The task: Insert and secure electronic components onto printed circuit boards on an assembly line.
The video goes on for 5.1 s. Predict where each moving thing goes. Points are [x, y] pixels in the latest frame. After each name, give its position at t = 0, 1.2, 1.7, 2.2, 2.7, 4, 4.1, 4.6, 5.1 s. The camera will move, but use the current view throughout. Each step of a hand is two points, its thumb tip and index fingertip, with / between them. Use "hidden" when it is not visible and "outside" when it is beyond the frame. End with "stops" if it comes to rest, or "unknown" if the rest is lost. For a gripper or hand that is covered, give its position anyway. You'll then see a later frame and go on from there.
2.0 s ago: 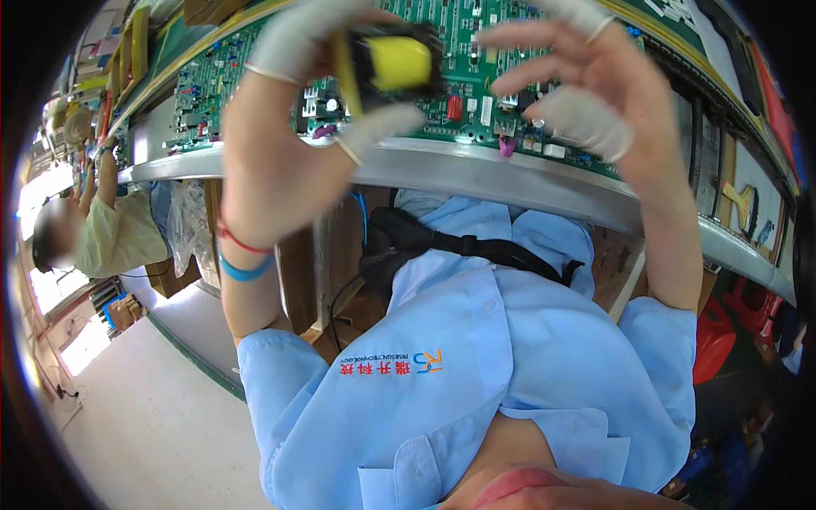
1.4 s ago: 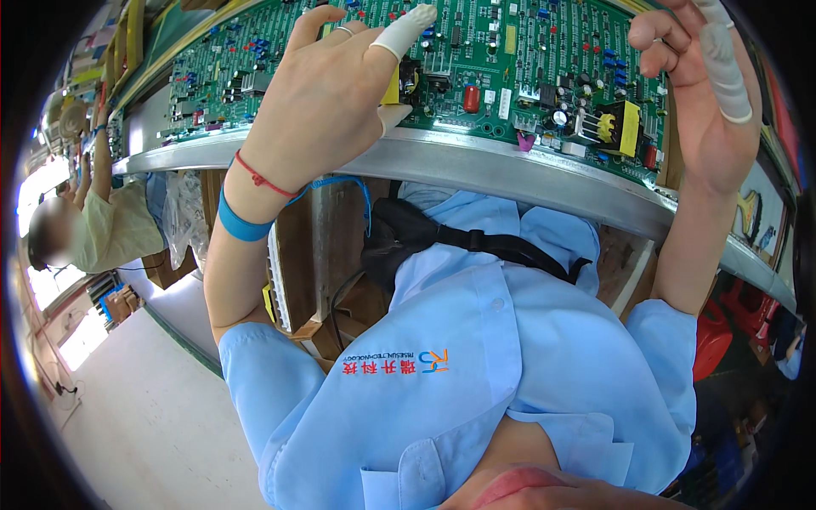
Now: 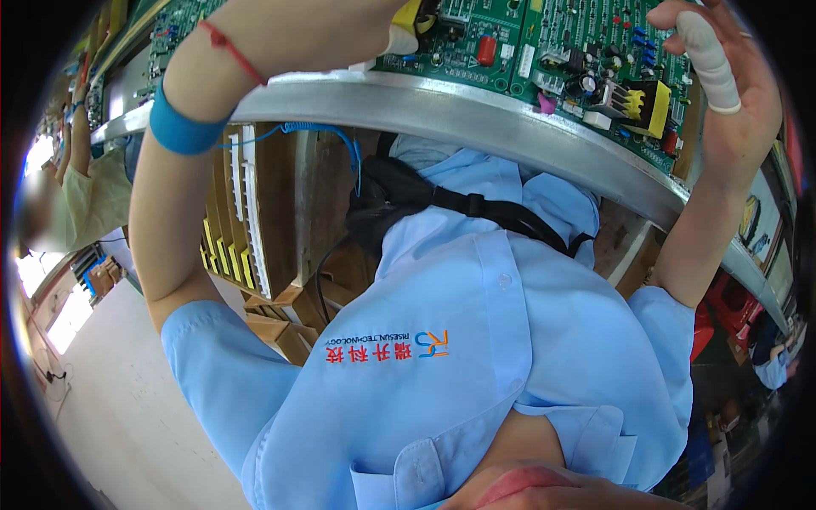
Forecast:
yellow and black transformer: [414, 15] [596, 83] [696, 158] [718, 186] [735, 211] stops
green circuit board with transformer: [453, 25] [601, 40] [693, 113] [738, 161] [744, 164] [744, 164] [752, 166] [762, 193] [781, 234]
green circuit board with transformer: [609, 64] [725, 140] [764, 203] [780, 225] [776, 222] [776, 222] [776, 228] [778, 239] hidden
green circuit board: [185, 32] [185, 32] [185, 32] [185, 32] [185, 32] [185, 32] [185, 32] [185, 32] [265, 4]
left hand: outside [615, 128]/[662, 60] [701, 174]/[748, 129] [573, 22]/outside [545, 12]/outside [541, 26]/outside [541, 28]/outside [550, 38]/[581, 8] [178, 15]/[168, 1]

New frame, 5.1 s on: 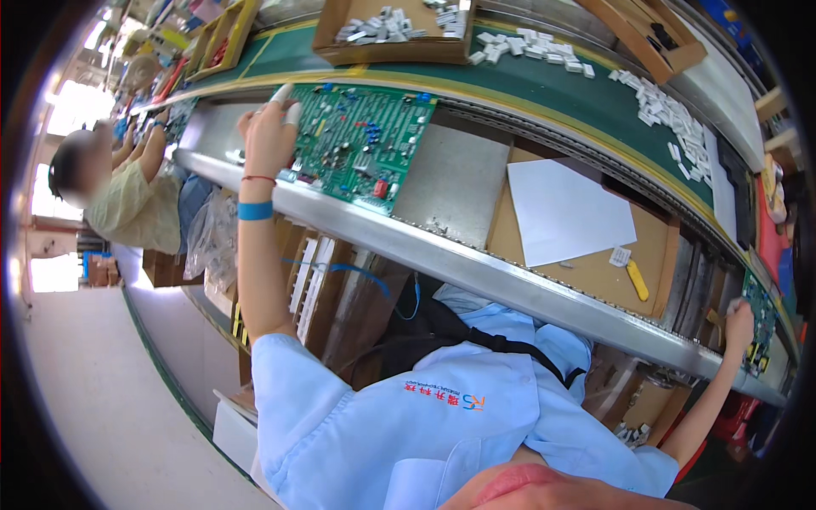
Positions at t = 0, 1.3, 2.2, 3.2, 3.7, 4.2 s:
green circuit board: [376, 147] [604, 234] stops
green circuit board: [296, 130] [482, 180] [465, 171] stops
small white connector: hidden hidden hidden hidden [646, 103] [678, 109]
left hand: [298, 109]/[293, 88] [530, 187]/[517, 146] [632, 93]/[624, 83] [625, 87]/[631, 74] [653, 113]/[646, 102] [688, 116]/[683, 109]
right hand: [735, 304]/[736, 302] [668, 152]/[667, 144] [657, 129]/[657, 124] unknown

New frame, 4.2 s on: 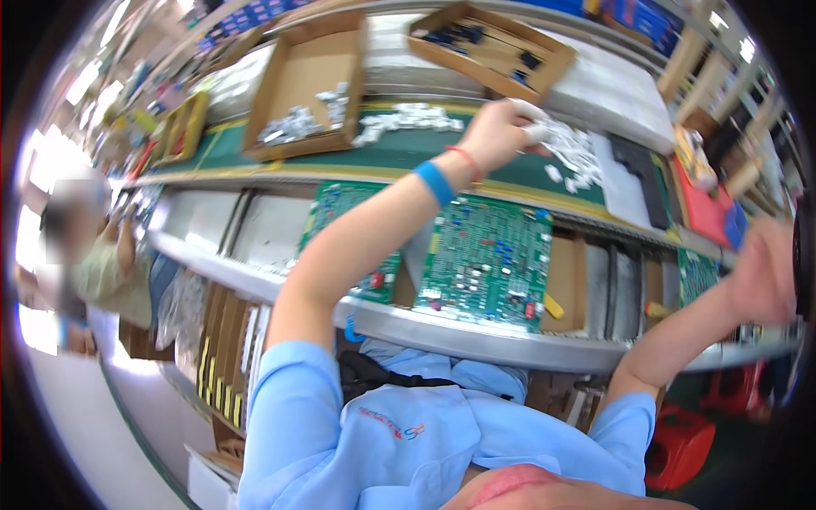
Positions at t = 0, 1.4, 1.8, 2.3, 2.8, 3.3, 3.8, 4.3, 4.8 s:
long white connector: hidden [576, 150] [482, 199] [479, 204] stops
small white connector: [538, 130] [489, 164] [398, 236] [391, 256] [421, 274] [426, 285] stops
small white connector: hidden hidden hidden hidden hidden hidden hidden [464, 197] [321, 207]
left hand: [547, 132]/[546, 128] [486, 161]/[498, 154] [385, 231]/[412, 236] [386, 253]/[403, 251] [417, 284]/[410, 285] [421, 288]/[404, 296] [420, 288]/[402, 295] [459, 210]/[455, 184] [317, 209]/[323, 189]

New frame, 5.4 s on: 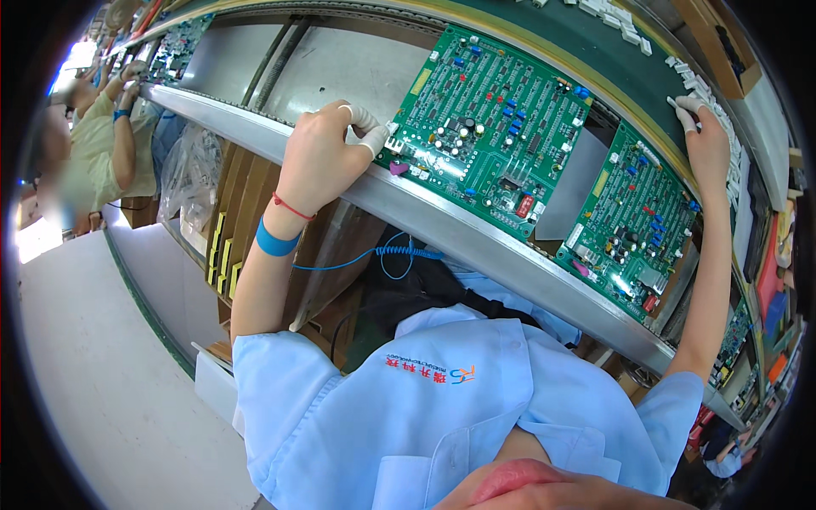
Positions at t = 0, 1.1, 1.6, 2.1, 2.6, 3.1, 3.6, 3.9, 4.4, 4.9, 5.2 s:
green circuit board: [185, 48] [338, 75] [326, 59] stops
long white connector: [676, 105] [490, 45] stops
silver heat sink: hidden hidden hidden hidden outside outside [597, 131] [591, 163] [556, 171] [590, 221] [595, 233]
black block component: hidden hidden hidden hidden hidden hidden [767, 220] [707, 208] [606, 239] [610, 241] hidden
left hand: [379, 132]/[368, 132] [340, 130]/[339, 126] outside outside outside outside [585, 128]/[584, 107] [580, 169]/[586, 147] [542, 172]/[556, 154] [573, 213]/[589, 211] [568, 223]/[585, 219]
right hand: [683, 108]/[680, 97] [496, 41]/[505, 42] [701, 112]/[707, 89] [744, 216]/[753, 204] [747, 216]/[764, 210] [749, 205]/[752, 196] [759, 208]/[767, 203] [707, 226]/[708, 199] [608, 252]/[616, 239] [660, 239]/[670, 214] [667, 245]/[676, 220]

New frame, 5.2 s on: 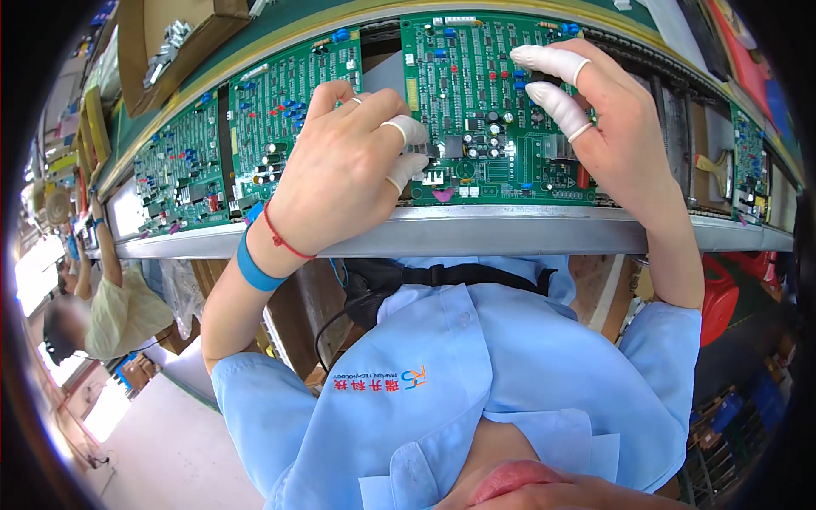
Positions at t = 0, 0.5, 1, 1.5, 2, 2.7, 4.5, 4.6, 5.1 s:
black block component: [546, 79] [548, 95] [544, 86] [541, 78] [537, 71] [236, 176] hidden hidden hidden
left hand: [405, 160]/[414, 144] [407, 164]/[418, 144] [405, 166]/[409, 160] [375, 91]/[377, 81] outside [163, 131]/[164, 122] [228, 200]/[228, 189] stops
right hand: [543, 97]/[526, 60] [550, 107]/[532, 70] [549, 112]/[537, 82] [558, 99]/[539, 67] [544, 91]/[528, 58] [252, 169]/[241, 165] unknown

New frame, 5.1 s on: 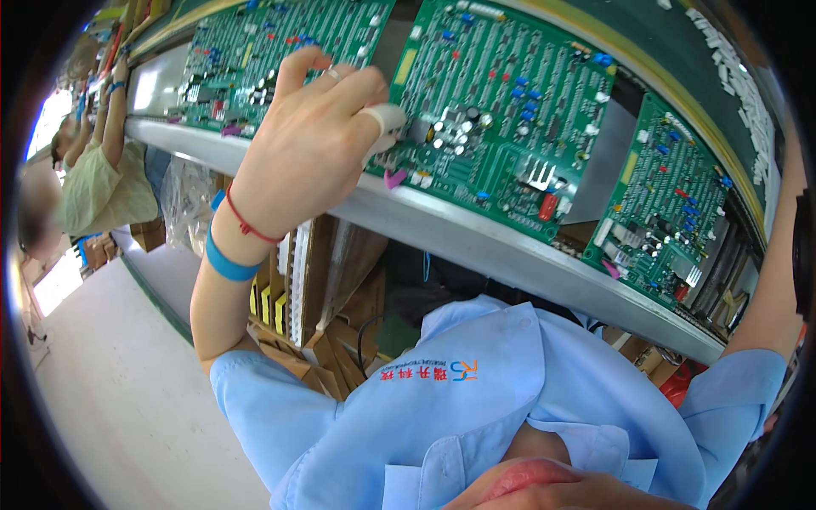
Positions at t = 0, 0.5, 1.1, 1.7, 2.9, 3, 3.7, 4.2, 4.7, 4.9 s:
white plastic connector: hidden hidden outside outside [644, 141] [642, 143] [638, 230] [632, 267] stops
left hand: [364, 133]/[386, 117] outside outside outside [637, 136]/[630, 111] [635, 141]/[627, 117] [635, 229]/[635, 212] [628, 256]/[638, 242] [627, 259]/[638, 248] [620, 267]/[639, 253]

